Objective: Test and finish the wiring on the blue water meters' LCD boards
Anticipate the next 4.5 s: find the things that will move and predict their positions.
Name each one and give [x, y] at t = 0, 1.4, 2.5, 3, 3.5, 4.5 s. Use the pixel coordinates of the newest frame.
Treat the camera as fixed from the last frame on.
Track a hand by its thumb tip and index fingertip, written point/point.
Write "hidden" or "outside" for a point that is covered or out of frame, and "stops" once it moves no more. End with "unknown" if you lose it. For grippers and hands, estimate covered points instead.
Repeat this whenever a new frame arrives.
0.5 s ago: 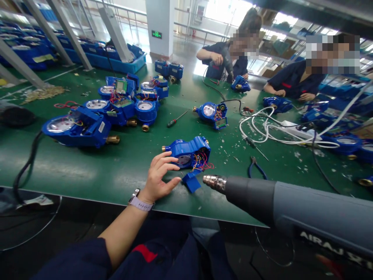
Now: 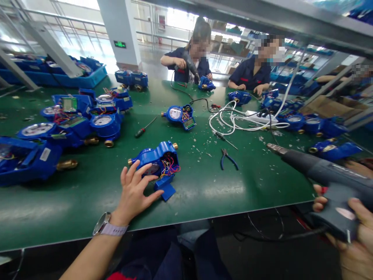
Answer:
gray heat gun: [335, 180] [253, 153] stops
blue-handled cutting pliers: [227, 158] [228, 168] [176, 189] [171, 189] [174, 188] [174, 190]
right hand: [339, 193]/[315, 191] [228, 170]/[229, 167] [179, 198]/[175, 185] [174, 198]/[172, 186] [176, 192]/[172, 186] [176, 196]/[174, 184]

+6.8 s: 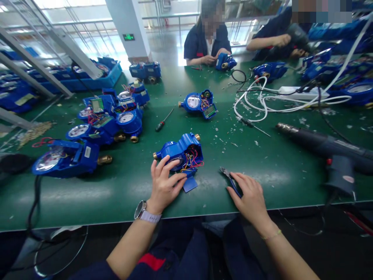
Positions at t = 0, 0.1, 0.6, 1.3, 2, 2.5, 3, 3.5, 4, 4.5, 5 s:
blue-handled cutting pliers: [231, 181] [231, 182] [235, 185] [221, 160] [213, 142] stops
blue water meter with exposed wires: [180, 153] [180, 154] [181, 154] [188, 136] [181, 133] stops
LCD board in blue holder: [189, 181] [189, 182] [188, 180] [188, 180] [193, 158] [188, 155] [198, 152] stops
left hand: [184, 176]/[185, 176] [183, 176]/[184, 179] [164, 161]/[164, 161] [183, 146]/[179, 130] [179, 152]/[181, 145] [194, 158]/[191, 147] [197, 160]/[192, 155] [201, 165]/[194, 157] [194, 157]/[193, 159] [193, 156]/[194, 156] [191, 154]/[193, 154]
right hand: [230, 186]/[230, 173] [229, 186]/[229, 174] [228, 184]/[228, 172] [222, 164]/[222, 154] [197, 166]/[197, 152] [196, 161]/[202, 149] [206, 152]/[207, 145] [208, 152]/[209, 141] [212, 147]/[211, 142] [212, 147]/[209, 143] [196, 160]/[207, 143]

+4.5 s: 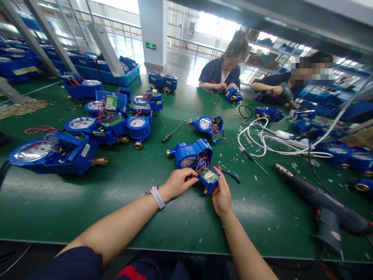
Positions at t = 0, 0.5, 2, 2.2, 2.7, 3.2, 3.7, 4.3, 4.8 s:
left hand: [197, 179]/[197, 179] [196, 176]/[196, 177] [197, 175]/[197, 174] [196, 174]/[197, 173] [199, 187]/[199, 173] [202, 185]/[199, 173] [201, 185]/[199, 171] [202, 190]/[194, 189] [200, 193]/[198, 188]
right hand: [219, 175]/[213, 167] [201, 185]/[212, 168] [199, 184]/[213, 168] [203, 182]/[213, 168] [209, 181]/[208, 172] [209, 181]/[209, 171] [209, 180]/[209, 170] [206, 180]/[210, 169] [205, 180]/[209, 169]

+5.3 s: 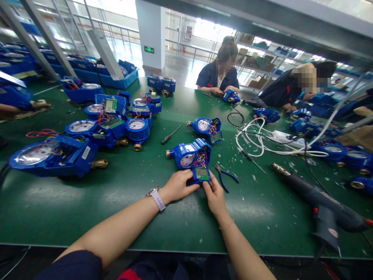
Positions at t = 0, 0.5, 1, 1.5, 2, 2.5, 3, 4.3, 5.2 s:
LCD board in blue holder: [202, 175] [200, 176] [198, 178] [202, 178] [210, 174] [201, 182] [196, 178] [196, 189] [196, 185]
left hand: [199, 186]/[198, 180] [198, 182]/[194, 184] [198, 183]/[194, 186] [201, 188]/[194, 188] [202, 191]/[198, 186] [203, 191]/[199, 177] [202, 187]/[199, 172] [198, 204]/[199, 179] [196, 198]/[195, 174]
right hand: [203, 180]/[204, 170] [200, 183]/[211, 168] [198, 185]/[207, 169] [206, 180]/[207, 170] [220, 175]/[210, 170] [209, 179]/[211, 169] [202, 183]/[208, 169] [196, 200]/[204, 178] [244, 157]/[247, 157]

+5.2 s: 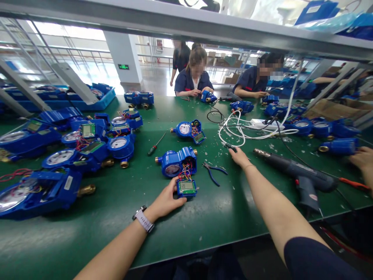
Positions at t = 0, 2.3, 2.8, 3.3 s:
gray heat gun: [302, 174] [300, 168] [303, 177] [309, 194]
dark-handled screwdriver: [234, 149] [215, 180] [215, 180] hidden
left hand: [188, 200]/[184, 177] [190, 196]/[185, 173] [182, 198]/[181, 177] [189, 196]/[186, 199]
right hand: [229, 150]/[232, 149] [288, 180]/[290, 176] unknown

